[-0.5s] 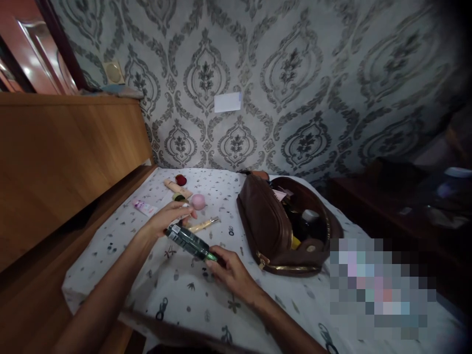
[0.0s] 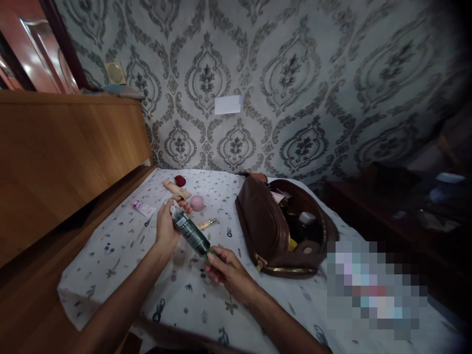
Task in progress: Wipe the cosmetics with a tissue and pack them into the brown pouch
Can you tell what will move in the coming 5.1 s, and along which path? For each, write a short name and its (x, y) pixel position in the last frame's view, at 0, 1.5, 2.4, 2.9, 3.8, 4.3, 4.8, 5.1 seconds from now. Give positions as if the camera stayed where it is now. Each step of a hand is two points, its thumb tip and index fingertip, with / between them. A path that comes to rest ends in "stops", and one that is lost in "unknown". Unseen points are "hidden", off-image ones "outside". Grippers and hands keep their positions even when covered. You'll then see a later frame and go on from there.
dark green spray bottle: (191, 233) (226, 237) (324, 251) (363, 212) (281, 211) (280, 217) (284, 214) (279, 212)
white tissue: (174, 209) (198, 243) (244, 241) (278, 238) hidden hidden hidden hidden
left hand: (176, 198)/(178, 199) (211, 244)/(209, 229) (259, 233)/(254, 229) (269, 233)/(289, 228) (253, 233)/(291, 225) (254, 233)/(289, 225) (255, 234)/(286, 226) (256, 234)/(286, 228)
right hand: (207, 253)/(208, 262) (225, 236)/(225, 238) (312, 263)/(288, 240) (368, 230)/(368, 220) (286, 218)/(277, 211) (288, 217)/(275, 214) (286, 220)/(279, 216) (282, 219)/(278, 212)

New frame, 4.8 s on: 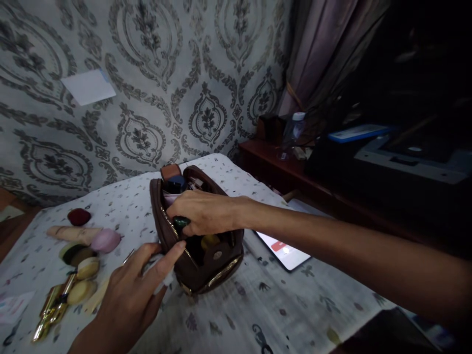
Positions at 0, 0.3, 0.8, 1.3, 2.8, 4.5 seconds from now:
white tissue: hidden hidden (166, 273) (94, 277) outside (129, 322)
pink and white cream tube: (13, 308) (13, 308) (13, 308) (13, 308) (120, 327) (153, 262)
left hand: (152, 273)/(180, 245) (152, 275)/(181, 247) (157, 280)/(183, 243) (81, 288)/(100, 250) (72, 347)/(74, 315) (133, 328)/(127, 285)
right hand: (183, 230)/(176, 229) (183, 229)/(178, 220) (181, 224)/(166, 218) (176, 212)/(167, 196) outside (114, 283)/(124, 269)

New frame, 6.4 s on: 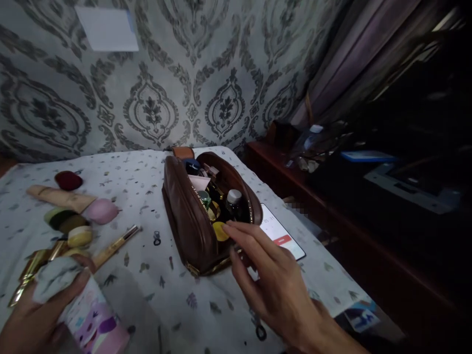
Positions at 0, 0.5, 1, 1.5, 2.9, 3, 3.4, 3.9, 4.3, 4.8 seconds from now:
white tissue: hidden hidden hidden (58, 317) (146, 312) (205, 325) hidden hidden hidden (177, 326)
pink and white cream tube: hidden hidden (149, 311) (109, 326) (267, 277) (325, 244) (258, 225) (238, 228) (235, 228) (237, 231)
right hand: (234, 257)/(218, 235) (248, 265)/(234, 256) (179, 353)/(167, 317) (129, 350)/(99, 347) (322, 332)/(295, 286) (408, 288)/(382, 248) (267, 223)/(271, 222) (233, 232)/(240, 235) (236, 234)/(235, 228) (232, 231)/(230, 221)

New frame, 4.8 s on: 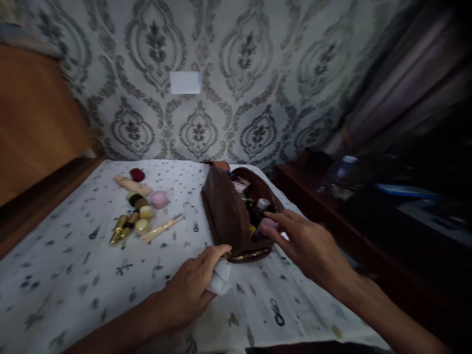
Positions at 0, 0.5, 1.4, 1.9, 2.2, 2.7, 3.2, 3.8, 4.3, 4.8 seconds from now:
white tissue: (220, 276) (124, 231) (121, 208) (120, 198) (122, 214) (164, 256) (152, 258) (152, 252) (149, 254) (156, 253)
small green jar with dark lid: (135, 199) (135, 199) (131, 198) (129, 198) (136, 211) (148, 233) (162, 259) (166, 248) (162, 254) (168, 240)
left hand: (212, 285)/(230, 251) (132, 230)/(125, 220) (127, 211)/(148, 201) (129, 200)/(129, 192) (137, 221)/(138, 206) (170, 254)/(171, 233) (168, 230)/(167, 233) (163, 223)/(166, 241) (164, 223)/(164, 235) (159, 231)/(167, 241)
right hand: (264, 222)/(262, 218) (187, 266)/(178, 270) (154, 256)/(153, 257) (156, 256)/(152, 258) (158, 252)/(159, 229) (160, 269)/(157, 243) (147, 279)/(153, 244) (154, 267)/(157, 238) (151, 269)/(154, 241) (158, 256)/(166, 231)

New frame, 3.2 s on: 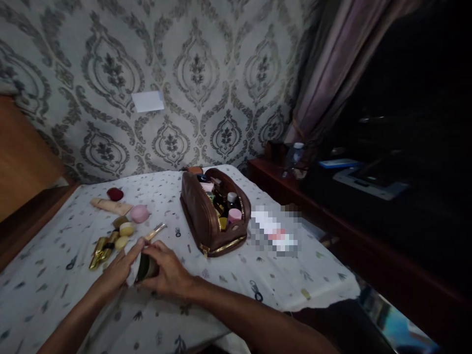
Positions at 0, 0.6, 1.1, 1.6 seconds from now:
small green jar with dark lid: (145, 267) (146, 256) (144, 263) (149, 248)
right hand: (131, 289)/(134, 255) (136, 276)/(137, 248) (134, 278)/(134, 251) (139, 264)/(146, 240)

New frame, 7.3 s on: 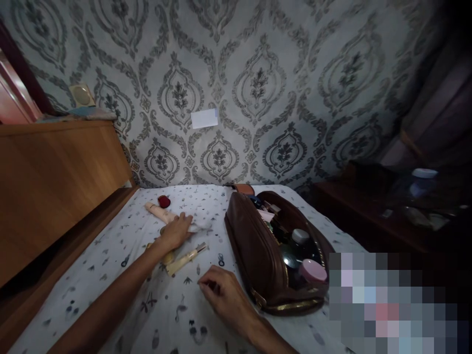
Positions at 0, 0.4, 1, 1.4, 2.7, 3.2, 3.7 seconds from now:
white tissue: (193, 228) (222, 262) (204, 275) (202, 294) (212, 305) (186, 282) (193, 292)
round pink container: hidden hidden (203, 284) (209, 266) (211, 273) (203, 283) (201, 278)
left hand: (190, 232)/(193, 222) (210, 263)/(213, 247) (206, 261)/(205, 238) (214, 276)/(212, 261) (212, 288)/(209, 259) (188, 259)/(190, 255) (207, 292)/(199, 258)
right hand: (203, 284)/(197, 289) (203, 288)/(200, 259) (193, 325)/(200, 261) (207, 294)/(212, 259) (203, 316)/(204, 257) (204, 307)/(192, 271) (215, 280)/(188, 293)

